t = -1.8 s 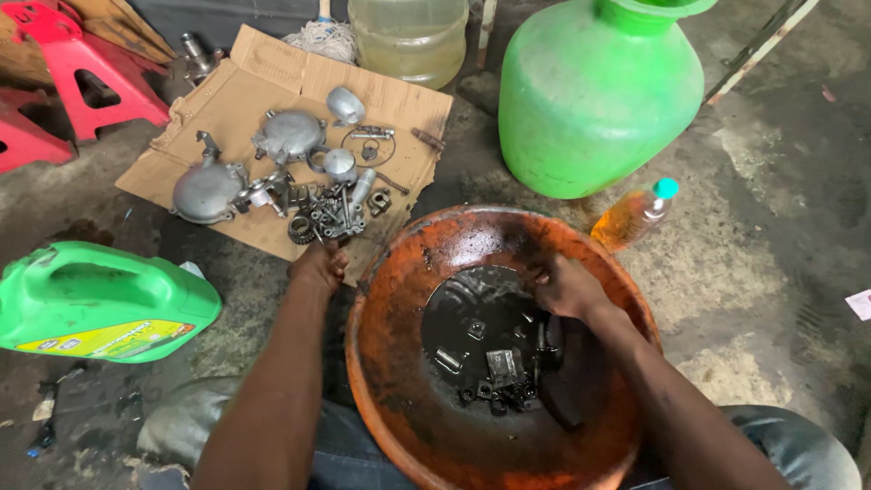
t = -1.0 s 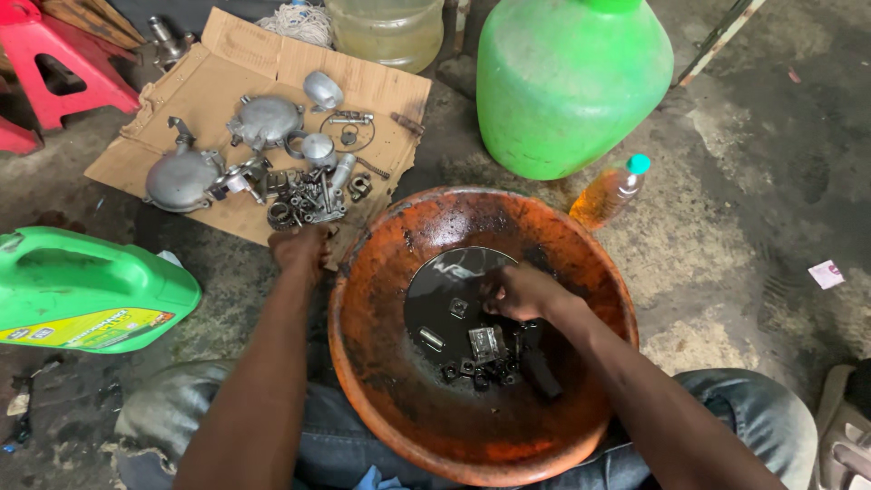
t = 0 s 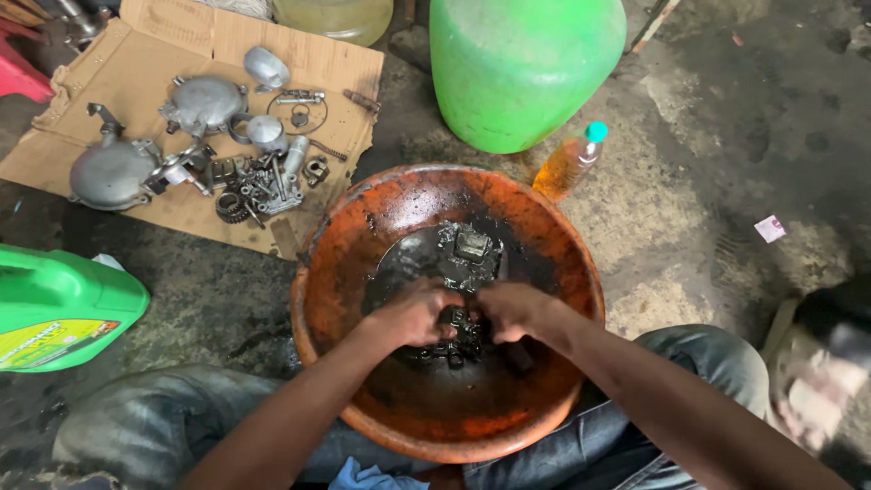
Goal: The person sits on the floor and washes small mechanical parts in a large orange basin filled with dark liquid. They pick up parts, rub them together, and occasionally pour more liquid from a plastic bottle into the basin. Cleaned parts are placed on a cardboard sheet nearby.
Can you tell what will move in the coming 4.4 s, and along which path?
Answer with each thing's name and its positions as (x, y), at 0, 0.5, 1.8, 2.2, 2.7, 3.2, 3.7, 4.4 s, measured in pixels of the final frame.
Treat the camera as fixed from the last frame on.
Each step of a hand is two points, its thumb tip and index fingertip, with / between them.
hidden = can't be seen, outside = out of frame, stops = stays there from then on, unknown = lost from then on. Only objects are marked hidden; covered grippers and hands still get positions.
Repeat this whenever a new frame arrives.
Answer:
handful of small nuts and bolts: hidden hidden (437, 346) (406, 274) (405, 278) (426, 282) (410, 281) (403, 271)
left hand: (450, 336)/(457, 304) (433, 349)/(445, 324) (433, 372)/(434, 370) (417, 284)/(414, 284) (426, 280)/(417, 287) (403, 242)/(438, 274) (414, 260)/(424, 268) (407, 254)/(418, 257)
right hand: (501, 333)/(487, 320) (495, 330)/(471, 316) (462, 361)/(453, 347) (458, 360)/(448, 339) (467, 322)/(461, 312) (439, 289)/(424, 274) (445, 327)/(440, 306) (496, 293)/(493, 281)

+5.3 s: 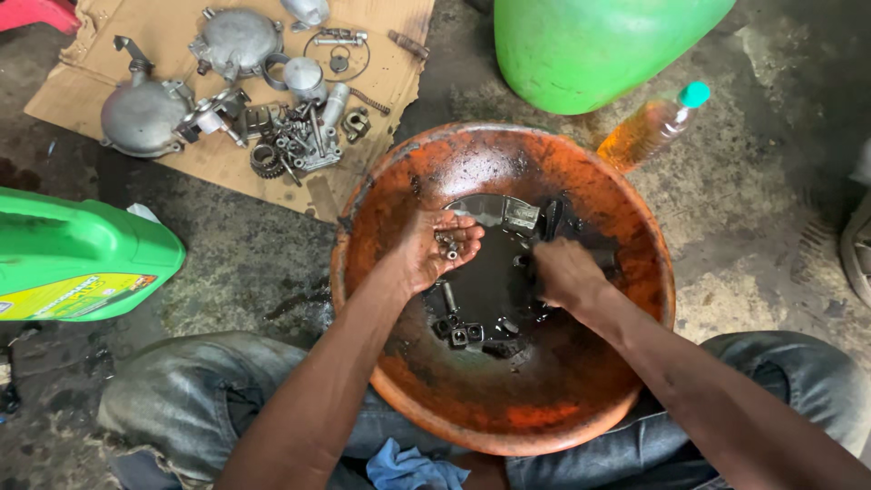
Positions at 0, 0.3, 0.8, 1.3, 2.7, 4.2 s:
handful of small nuts and bolts: (448, 245) (447, 245) (453, 246) (456, 249) (452, 240) (477, 243)
dark oblong flat part: (553, 218) (553, 218) (553, 218) (553, 218) hidden (512, 211)
left hand: (451, 211)/(468, 222) (451, 203)/(459, 216) (458, 208)/(467, 219) (462, 212)/(470, 222) (452, 208)/(471, 222) (486, 205)/(498, 224)
right hand: (541, 292)/(541, 260) (560, 262)/(550, 250) (569, 261)/(560, 257) (558, 282)/(550, 247) (577, 261)/(558, 231) (536, 242)/(525, 206)

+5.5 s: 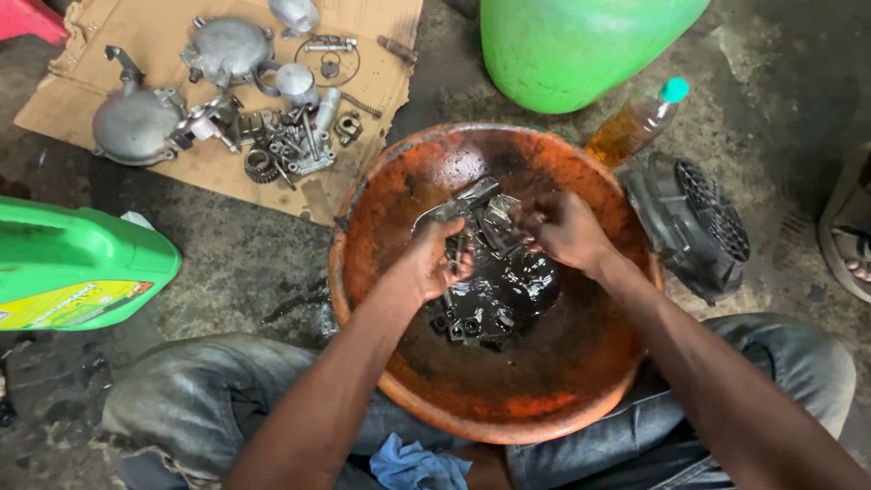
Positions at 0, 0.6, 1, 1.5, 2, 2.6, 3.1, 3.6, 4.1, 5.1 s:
handful of small nuts and bolts: (456, 255) (425, 233) (424, 235) (425, 236) (423, 232) stops
left hand: (458, 225)/(463, 236) (424, 200)/(433, 216) (425, 200)/(430, 214) (425, 204)/(430, 215) (423, 201)/(426, 217) (422, 196)/(426, 212) (422, 195)/(424, 212) (421, 196)/(424, 212) (413, 194)/(416, 201) (420, 196)/(422, 210)
right hand: (522, 228)/(511, 221) (503, 329)/(465, 283) (519, 337)/(490, 323) (513, 342)/(481, 319) (522, 287)/(499, 266) (534, 296)/(545, 269) (505, 272)/(498, 230) (506, 245)/(530, 224) (450, 288)/(436, 268) (483, 339)/(449, 320)

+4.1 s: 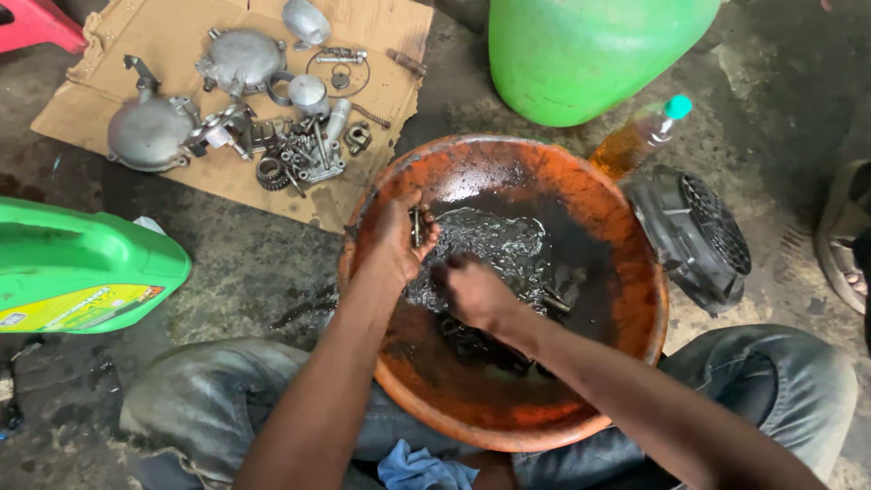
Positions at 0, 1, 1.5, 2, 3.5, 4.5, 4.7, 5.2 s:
dark cylindrical sleeve: (558, 327) (558, 327) (558, 327) (558, 327) (558, 327) hidden hidden (548, 351)
left hand: (415, 195)/(419, 203) (422, 197)/(424, 212) (425, 194)/(425, 212) (423, 200)/(425, 215) (428, 200)/(452, 203) (413, 192)/(437, 202) stops
right hand: (450, 290)/(437, 269) (483, 340)/(450, 321) (451, 338)/(442, 322) (461, 328)/(462, 321) (509, 229)/(523, 213) (468, 330)/(461, 313) (480, 318)/(491, 317) (525, 303)/(507, 250)

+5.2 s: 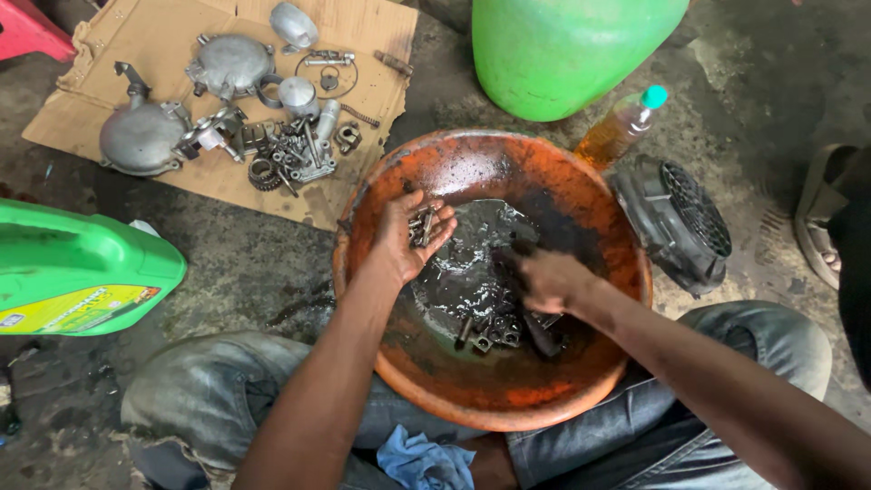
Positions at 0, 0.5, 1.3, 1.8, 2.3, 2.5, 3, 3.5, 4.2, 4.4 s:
handful of small nuts and bolts: (422, 226) (424, 225) (422, 228) (427, 229) (428, 234) (437, 242) (412, 228) (422, 240) (449, 250) (446, 251)
dark cylindrical sleeve: (543, 336) (509, 295) stops
left hand: (418, 193)/(437, 203) (419, 192)/(434, 204) (418, 197)/(433, 205) (434, 203)/(439, 220) (425, 206)/(439, 216) (437, 217)/(453, 227) (410, 201)/(417, 215) (425, 211)/(435, 226) (470, 234)/(473, 234) (469, 236)/(471, 236)
right hand: (520, 296)/(501, 246) (493, 299)/(483, 288) (455, 285)/(448, 257) (513, 322)/(499, 308) (514, 323)/(498, 301) (476, 256)/(468, 248) (476, 329)/(443, 302) (494, 248)/(480, 242) (487, 242)/(479, 228) (485, 238)/(478, 230)

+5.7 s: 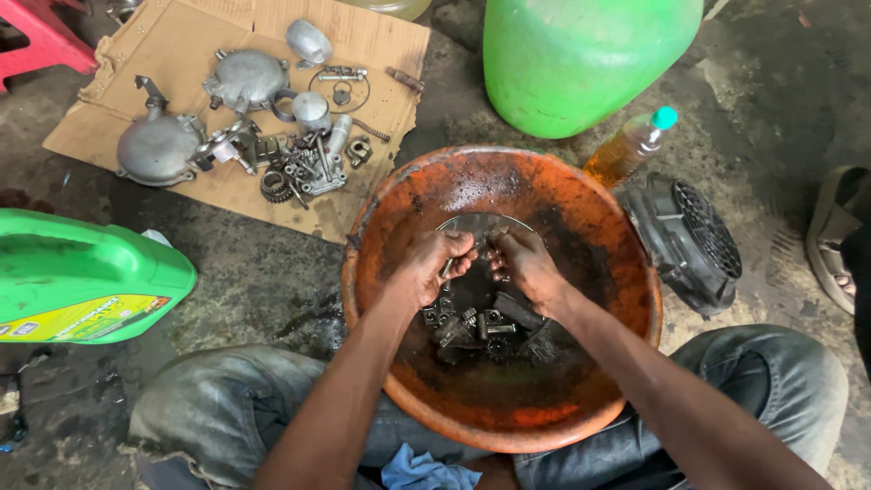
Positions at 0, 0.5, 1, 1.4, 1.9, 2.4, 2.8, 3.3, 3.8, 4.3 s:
handful of small nuts and bolts: (449, 261) (445, 259) (434, 242) (431, 240) (423, 244) (427, 245) (423, 243) (424, 250) (418, 254) (470, 250)
left hand: (470, 241)/(472, 244) (463, 245)/(462, 240) (443, 216)/(450, 218) (435, 199)/(429, 227) (415, 215)/(431, 223) (412, 221)/(432, 227) (423, 218)/(431, 229) (420, 219)/(431, 232) (409, 221)/(424, 230) (456, 233)/(478, 231)
right hand: (497, 236)/(485, 242) (502, 240)/(496, 251) (496, 293)/(486, 277) (524, 348)/(503, 332) (472, 278)/(475, 250) (482, 253)/(480, 246) (511, 304)/(513, 277) (528, 277)/(524, 270) (469, 217)/(456, 226) (470, 230)/(454, 250)

